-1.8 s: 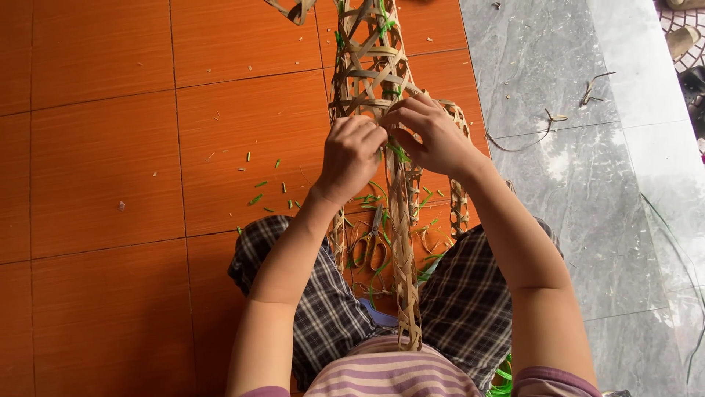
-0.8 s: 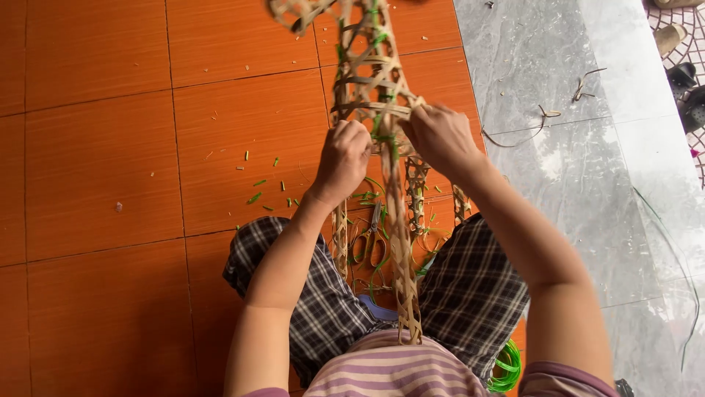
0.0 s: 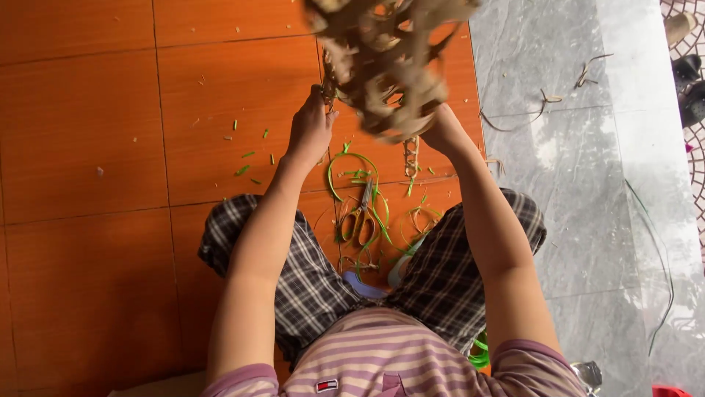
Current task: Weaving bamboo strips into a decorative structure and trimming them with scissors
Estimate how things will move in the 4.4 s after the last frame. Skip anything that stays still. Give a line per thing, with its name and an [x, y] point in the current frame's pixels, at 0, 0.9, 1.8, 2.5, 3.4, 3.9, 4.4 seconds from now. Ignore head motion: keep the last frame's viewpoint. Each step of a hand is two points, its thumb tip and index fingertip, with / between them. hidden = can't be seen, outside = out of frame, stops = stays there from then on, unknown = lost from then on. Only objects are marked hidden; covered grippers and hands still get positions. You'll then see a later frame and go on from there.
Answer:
woven bamboo horse frame: [380, 61] [381, 86] [375, 98] [385, 97] [380, 90] [383, 127] [398, 129]
left hand: [335, 111]/[320, 88] [339, 128]/[323, 98] [327, 111]/[320, 87] [335, 118]/[324, 98] [336, 107]/[327, 98] [344, 118]/[332, 109] unknown
right hand: [390, 138]/[399, 118] [380, 130]/[385, 117] [376, 124]/[378, 114] [422, 121]/[411, 110] [414, 118]/[417, 123] [421, 127]/[427, 120] [397, 174]/[406, 172]

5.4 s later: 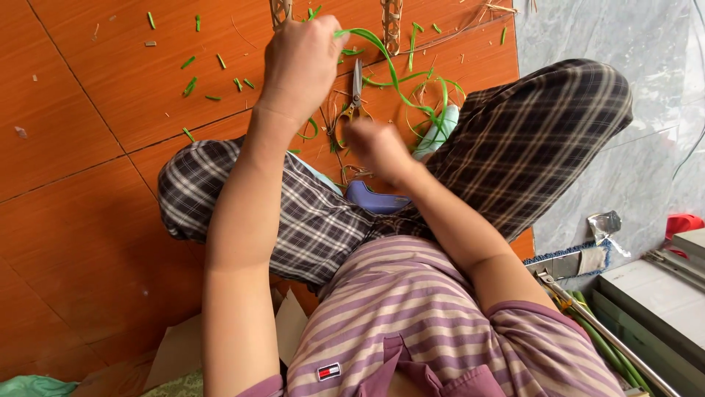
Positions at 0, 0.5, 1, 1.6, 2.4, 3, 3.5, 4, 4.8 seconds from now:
woven bamboo horse frame: [391, 17] [391, 17] [391, 17] [391, 17] outside hidden outside outside outside
green tying strip: [399, 83] [411, 90] [427, 55] [383, 10] hidden hidden hidden outside [519, 166]
long curled green strip: [361, 34] [338, 100] [343, 141] [352, 186] stops
left hand: [350, 37]/[334, 53] [314, 73]/[312, 86] [319, 109]/[318, 109] [382, 46]/[378, 69] outside outside outside outside outside
right hand: [356, 131]/[351, 132] [409, 102]/[412, 107] [445, 74]/[443, 70] [386, 94]/[382, 93] unknown

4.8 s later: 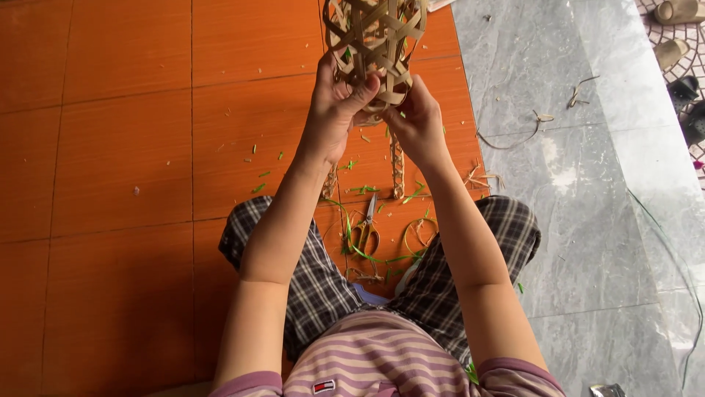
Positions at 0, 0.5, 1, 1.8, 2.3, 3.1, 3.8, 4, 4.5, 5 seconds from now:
woven bamboo horse frame: [371, 55] [380, 88] [374, 51] [373, 88] [353, 144] [348, 139] [346, 79] [345, 87] [345, 81] [352, 77]
gold-handled scissors: [367, 226] [367, 226] [371, 218] [435, 114] [412, 98] [385, 98] [423, 163] [417, 184] [394, 163] [394, 163]
left hand: [375, 80]/[358, 42] [377, 79]/[367, 56] [372, 78]/[361, 49] [341, 130]/[320, 65] [267, 167]/[279, 116] [256, 149]/[280, 112] [340, 114]/[307, 69] [330, 111]/[305, 67] [298, 116]/[292, 101] [317, 122]/[314, 111]
right hand: [381, 102]/[387, 93] [375, 207]/[370, 212] [368, 236]/[378, 214] [406, 135]/[429, 105] [405, 80]/[399, 64] [389, 71]/[388, 62] [423, 177]/[422, 163] [416, 191]/[421, 182] [394, 132]/[392, 118] [371, 116]/[372, 113]

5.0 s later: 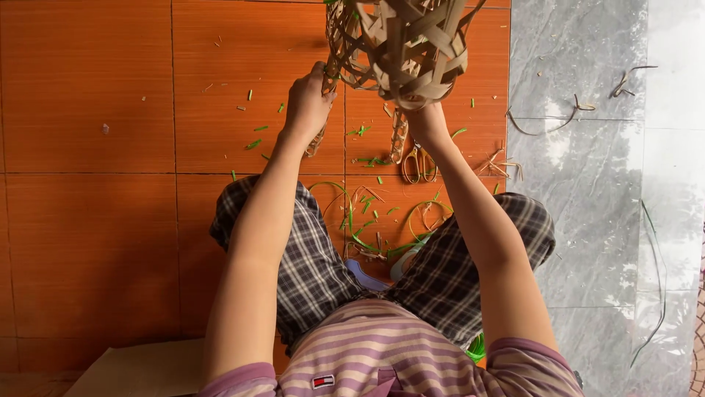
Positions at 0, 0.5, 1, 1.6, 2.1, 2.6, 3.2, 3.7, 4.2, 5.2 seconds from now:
woven bamboo horse frame: [388, 50] [370, 63] [338, 108] [281, 32] [281, 32] [281, 32] [281, 32] [281, 32] [281, 32] [277, 23]
green tying strip: [456, 135] [456, 135] [456, 135] [456, 135] [373, 140] [369, 135] [407, 84] [381, 81] [366, 77] [344, 85]
left hand: [330, 94]/[328, 81] [326, 89]/[325, 79] [334, 97]/[337, 100] [339, 148]/[342, 128] [379, 145]/[387, 121] [373, 137]/[371, 148] [329, 78]/[325, 70] [329, 68]/[328, 58] [328, 69]/[330, 59] [313, 79]/[316, 83]
right hand: [398, 95]/[399, 90] [399, 108]/[414, 105] [347, 197]/[343, 186] [435, 174]/[442, 177] [384, 137]/[380, 137] [377, 146]/[370, 118] [424, 96]/[421, 96] [398, 92]/[403, 93] [380, 92]/[385, 95] [352, 89]/[355, 95]

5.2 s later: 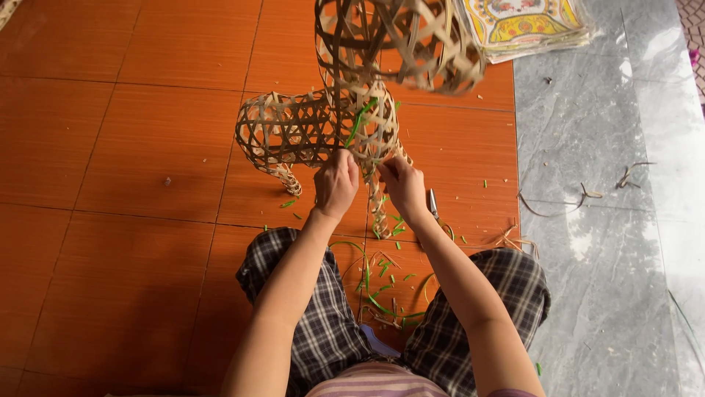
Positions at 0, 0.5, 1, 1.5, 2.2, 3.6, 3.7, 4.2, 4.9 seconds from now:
woven bamboo horse frame: [336, 116] [322, 135] [319, 147] [323, 150] [335, 156] [347, 149] [348, 151] stops
green tying strip: [374, 162] [389, 171] [375, 201] [404, 198] [398, 226] [422, 197] [430, 190] [402, 177] [393, 178]
left hand: [350, 157]/[352, 160] [379, 173]/[381, 174] [389, 185]/[389, 185] [391, 182]/[396, 187] [392, 198]/[393, 210] [389, 188]/[397, 188] [393, 190]/[397, 192] [392, 189]/[397, 189] [387, 189]/[399, 177]
right hand: [380, 166]/[383, 171] [384, 178]/[385, 181] [391, 184]/[389, 182] [397, 188]/[392, 183] [409, 181]/[411, 184] [394, 196]/[393, 202] [401, 193]/[393, 197] [398, 191]/[397, 185] [395, 189]/[392, 188]

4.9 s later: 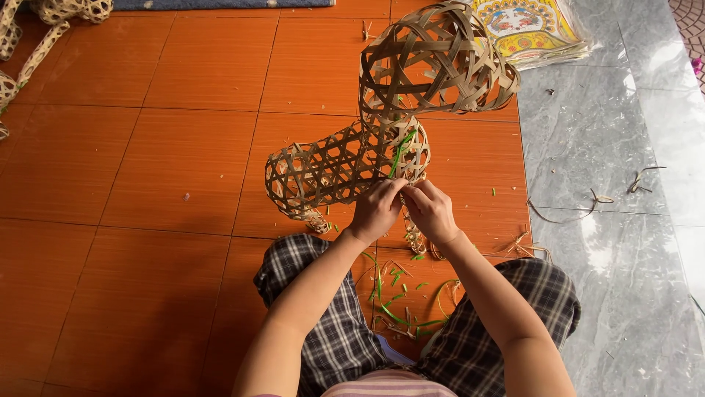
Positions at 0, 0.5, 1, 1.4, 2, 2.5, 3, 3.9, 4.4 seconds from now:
woven bamboo horse frame: [366, 147] [361, 152] [371, 142] [369, 145] [366, 154] [390, 122] [384, 121] [380, 117] [386, 124]
gold-handled scissors: [435, 249] [435, 249] [435, 249] [435, 249] [435, 249] [447, 229] [455, 226] [411, 203] [444, 235]
green tying strip: [403, 185] [395, 191] [397, 190] [402, 187] [403, 190] [403, 178] [400, 173] [391, 174] [400, 181]
left hand: [398, 193]/[409, 180] [398, 204]/[393, 199] [393, 195]/[387, 200] [396, 197]/[389, 207] [410, 198]/[405, 203] [407, 185]/[400, 194] [399, 181]/[399, 187] [389, 183]/[392, 190] [392, 198]/[395, 203]
right hand: [405, 192]/[402, 190] [403, 197]/[397, 191] [408, 192]/[405, 191] [421, 180]/[422, 182] [426, 234]/[426, 217] [441, 253]/[445, 234] [446, 216]/[456, 222] [410, 207]/[403, 216] [434, 240]/[438, 241]

